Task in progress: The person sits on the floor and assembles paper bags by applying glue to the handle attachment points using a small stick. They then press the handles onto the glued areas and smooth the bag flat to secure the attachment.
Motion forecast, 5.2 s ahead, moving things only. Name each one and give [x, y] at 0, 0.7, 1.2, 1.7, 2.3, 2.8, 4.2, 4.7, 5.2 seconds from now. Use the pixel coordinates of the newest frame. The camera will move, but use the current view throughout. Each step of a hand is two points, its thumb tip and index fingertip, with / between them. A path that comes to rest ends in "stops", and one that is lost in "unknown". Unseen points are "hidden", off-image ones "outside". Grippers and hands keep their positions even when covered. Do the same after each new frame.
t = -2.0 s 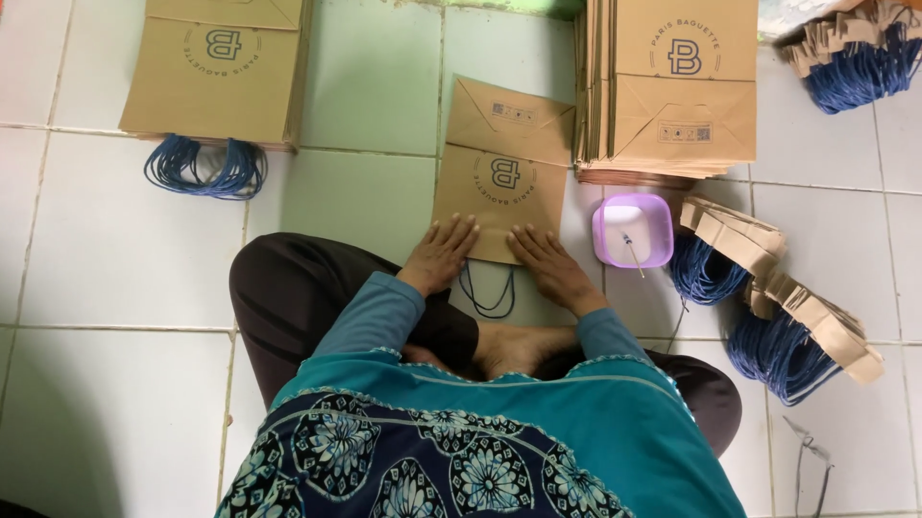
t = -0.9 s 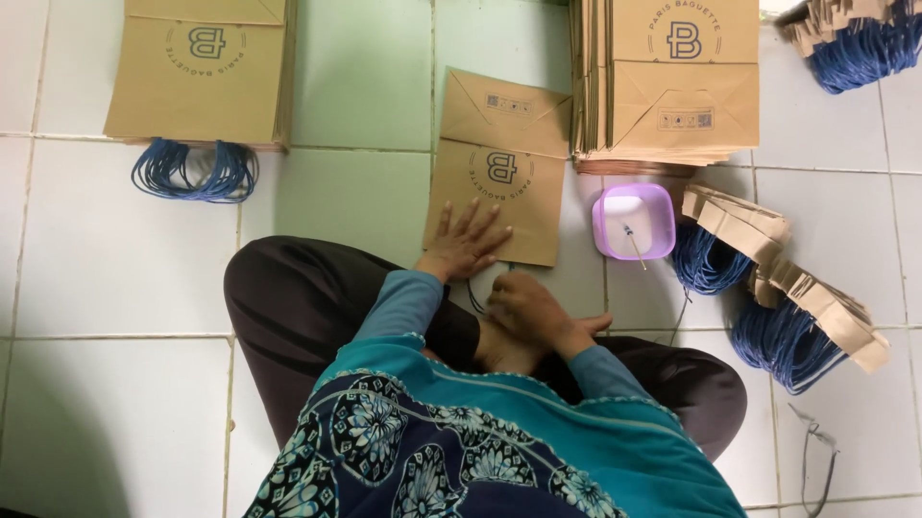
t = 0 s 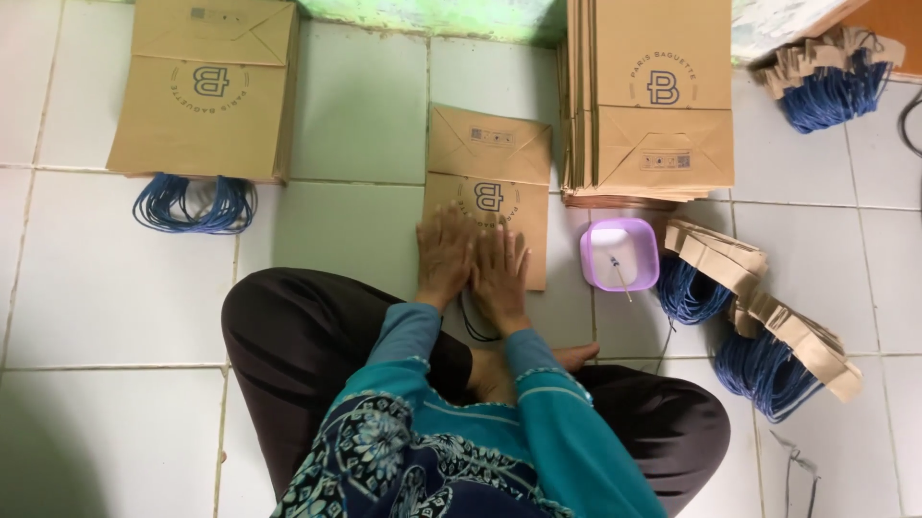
left hand: [471, 248]/[472, 217] [470, 239]/[472, 208] [470, 239]/[471, 208] [471, 240]/[470, 209] [498, 247]/[500, 219] [501, 250]/[501, 223] [486, 252]/[483, 220] [480, 257]/[468, 219] [426, 268]/[414, 238]
right hand: [471, 264]/[484, 233] [471, 259]/[479, 227] [471, 260]/[478, 227] [472, 261]/[481, 230] [491, 270]/[497, 237] [491, 271]/[497, 238] [490, 271]/[504, 242] [510, 270]/[525, 241] [540, 268]/[549, 253]

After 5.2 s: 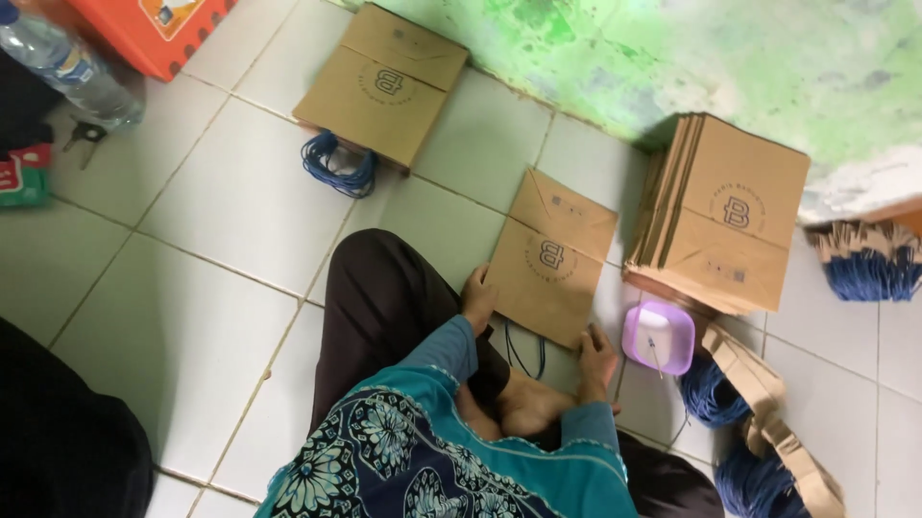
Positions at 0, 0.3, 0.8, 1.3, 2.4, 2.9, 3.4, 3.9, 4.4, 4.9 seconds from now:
brown paper bag with blue handles: [549, 256] [550, 254] [440, 88] [385, 85] stops
brown paper bag without handles: [738, 213] [738, 213] [738, 213] [738, 213] [738, 213] [738, 213] [733, 221] [736, 222] [654, 268] [558, 272]
left hand: [498, 291]/[494, 264] [499, 277]/[489, 251] [360, 122]/[352, 91] [308, 83]/[302, 93] [463, 257]/[469, 243] [572, 297]/[576, 308] [700, 254]/[679, 247] [695, 268]/[687, 247] [576, 268]/[580, 247] [470, 238]/[487, 236]
right hand: [583, 332]/[594, 322] [581, 330]/[589, 316] [472, 172]/[487, 153] [374, 134]/[416, 127] [458, 295]/[449, 283] [633, 328]/[632, 319] [778, 320]/[792, 319] [767, 310]/[793, 304] [750, 348]/[734, 323] [598, 314]/[591, 316]

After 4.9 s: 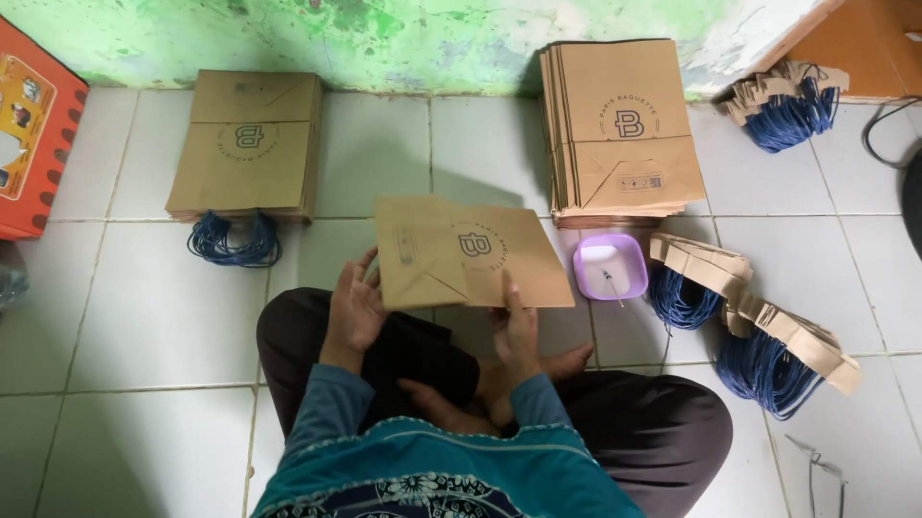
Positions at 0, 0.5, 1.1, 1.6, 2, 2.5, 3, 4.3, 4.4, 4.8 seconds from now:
blue cord handle with paper strip: hidden hidden hidden hidden [715, 275] [718, 270] [734, 263] [551, 315] [552, 306] [495, 307]
left hand: [355, 261]/[377, 250] [415, 269]/[375, 258] [437, 264]/[425, 243] [509, 267]/[516, 265] [663, 268]/[680, 246] [661, 271]/[669, 238] [672, 261]/[676, 236] [505, 328]/[506, 320] [502, 323]/[503, 312] [481, 309]/[502, 299]
right hand: [511, 278]/[508, 282] [484, 310]/[482, 294] [499, 317]/[507, 300] [711, 335]/[716, 334] [683, 328]/[691, 332] [700, 321]/[707, 320] [722, 315]/[727, 310] [579, 329]/[573, 321] [573, 325]/[569, 313] [508, 362]/[496, 352]

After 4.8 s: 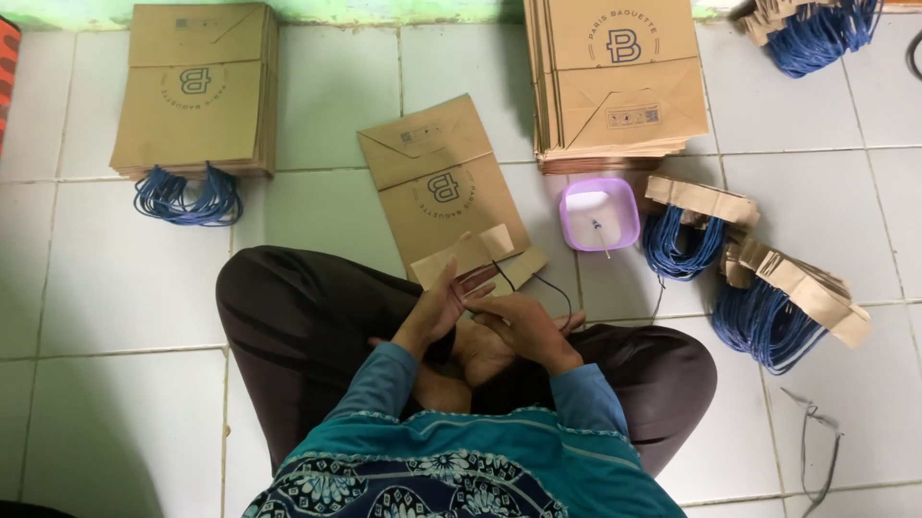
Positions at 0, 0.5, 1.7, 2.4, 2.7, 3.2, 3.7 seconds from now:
small glue stick: [602, 239] [602, 239] [584, 240] [608, 226] [509, 258] [517, 258] [506, 259]
left hand: [452, 258]/[478, 248] [440, 243]/[459, 225] [455, 256]/[482, 245] [470, 267]/[485, 252] [475, 263]/[490, 252] [479, 272]/[488, 251] [475, 276]/[491, 256]
right hand: [478, 314]/[465, 304] [600, 245]/[610, 240] [596, 255]/[596, 252] [616, 255]/[616, 248] [529, 280]/[527, 270] [531, 281]/[528, 273] [522, 280]/[519, 273]

